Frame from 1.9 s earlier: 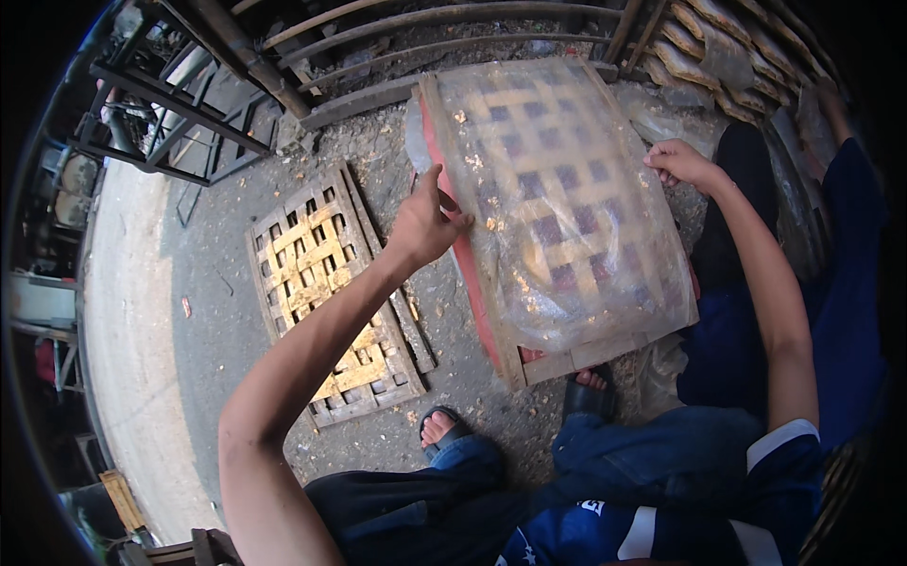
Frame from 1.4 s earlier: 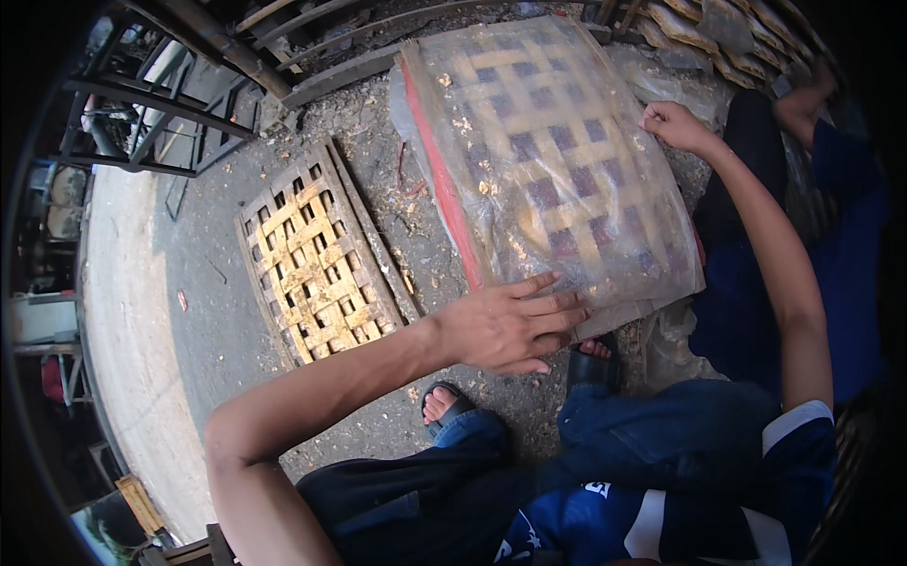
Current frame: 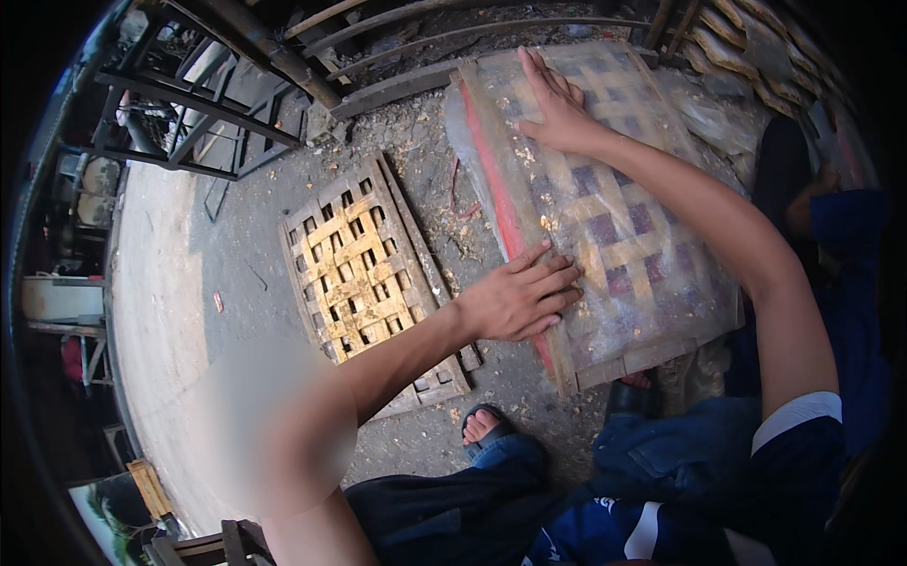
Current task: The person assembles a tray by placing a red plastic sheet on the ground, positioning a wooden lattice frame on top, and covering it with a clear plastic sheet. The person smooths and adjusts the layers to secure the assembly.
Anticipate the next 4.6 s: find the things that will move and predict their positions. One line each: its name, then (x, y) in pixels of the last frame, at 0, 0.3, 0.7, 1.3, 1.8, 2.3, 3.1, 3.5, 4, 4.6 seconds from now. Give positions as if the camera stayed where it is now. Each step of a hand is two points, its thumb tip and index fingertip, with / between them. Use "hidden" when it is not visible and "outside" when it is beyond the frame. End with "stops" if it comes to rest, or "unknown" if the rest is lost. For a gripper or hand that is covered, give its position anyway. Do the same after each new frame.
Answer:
left hand: (559, 318)/(579, 291) (559, 318)/(580, 292) (557, 318)/(579, 291) (559, 316)/(581, 289) (559, 318)/(578, 291) (558, 318)/(580, 290) (559, 318)/(581, 291) (561, 318)/(583, 292) (561, 318)/(580, 290) (515, 238)/(519, 183)
right hand: (519, 122)/(524, 55) (555, 156)/(540, 111) (548, 171)/(547, 95) (553, 166)/(546, 101) (532, 171)/(532, 92) (526, 119)/(516, 73) (528, 122)/(522, 69) (522, 108)/(525, 53) (524, 143)/(521, 87) (618, 200)/(605, 159)

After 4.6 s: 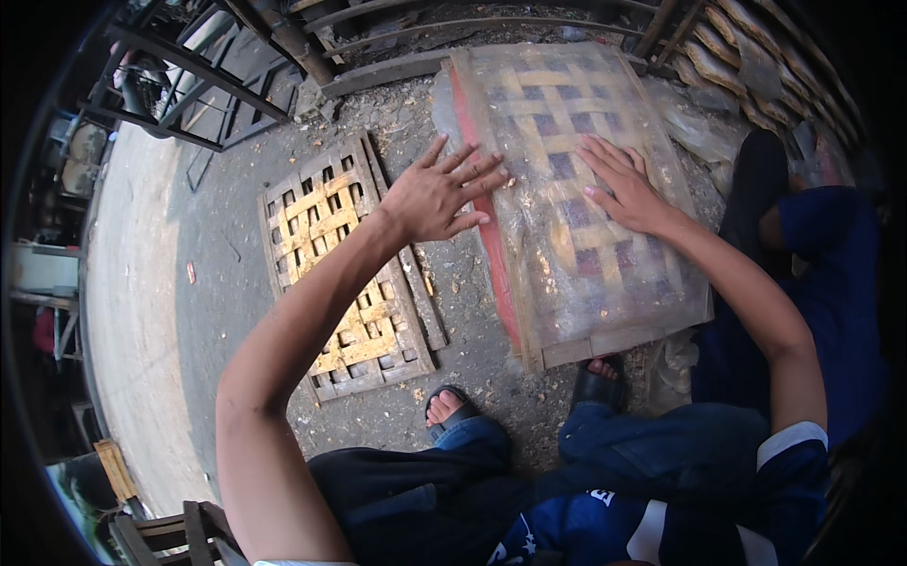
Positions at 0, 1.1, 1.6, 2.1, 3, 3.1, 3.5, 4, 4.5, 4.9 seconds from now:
clear plastic sheet: (575, 185) (575, 186) (569, 182) (571, 184) (588, 187) (589, 187) (588, 184) (575, 188) (576, 191) (579, 203)
left hand: (485, 216)/(493, 165) (453, 154)/(453, 108) (353, 91)/(320, 76) (541, 209)/(555, 165) (524, 240)/(525, 180) (525, 241)/(522, 176) (517, 233)/(506, 164) (497, 201)/(503, 158) (501, 205)/(496, 150) (501, 206)/(488, 147)
right hand: (588, 190)/(579, 149) (588, 191)/(579, 152) (585, 192)/(577, 153) (587, 192)/(579, 153) (598, 204)/(587, 164) (634, 179)/(630, 143) (688, 132)/(695, 113) (547, 311)/(525, 262) (560, 313)/(543, 258) (579, 407)/(543, 369)

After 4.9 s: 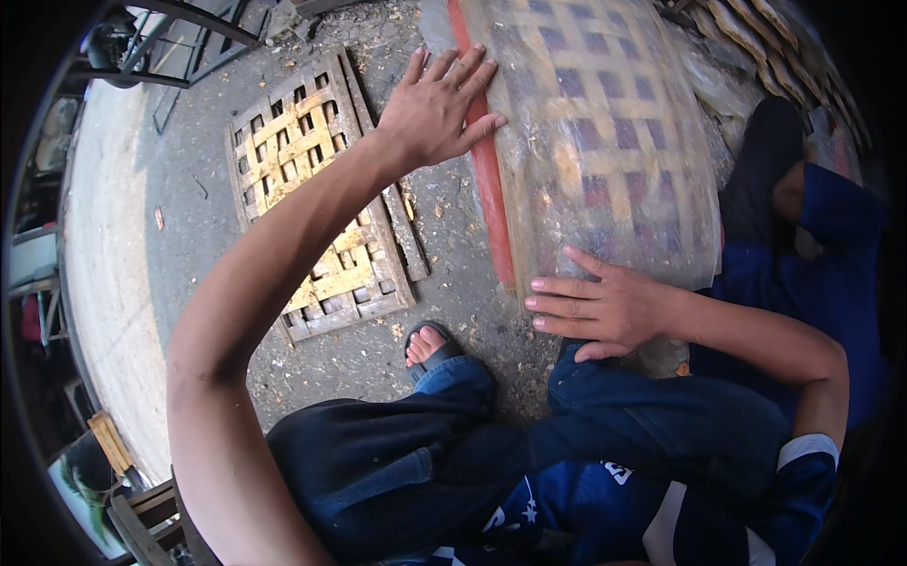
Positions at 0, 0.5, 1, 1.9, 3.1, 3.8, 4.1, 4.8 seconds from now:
clear plastic sheet: (595, 125) (595, 128) (591, 132) (591, 134) (594, 152) (596, 125) (599, 118) (580, 118)
right hand: (579, 354)/(542, 308) (580, 392)/(535, 351) (578, 384)/(544, 362) (574, 335)/(544, 304) (657, 257)/(669, 199) (635, 225)/(636, 167) (725, 139)/(740, 139) (687, 109)/(691, 106)

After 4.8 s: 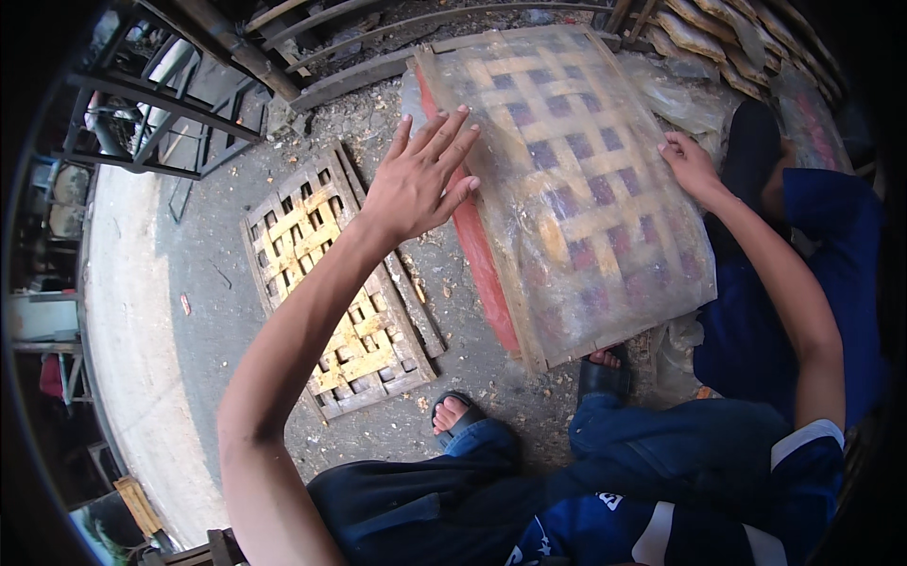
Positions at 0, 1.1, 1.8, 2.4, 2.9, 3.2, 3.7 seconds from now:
left hand: (479, 184)/(476, 128) (341, 119)/(354, 116) (368, 160)/(355, 165) (474, 187)/(474, 143) (473, 183)/(474, 141) (478, 181)/(475, 138) (486, 178)/(481, 138)
right hand: (660, 144)/(664, 138) (664, 151)/(666, 138) (661, 134)/(666, 119) (579, 200)/(556, 161) (642, 130)/(637, 103) (601, 153)/(586, 122) (676, 122)/(675, 99)

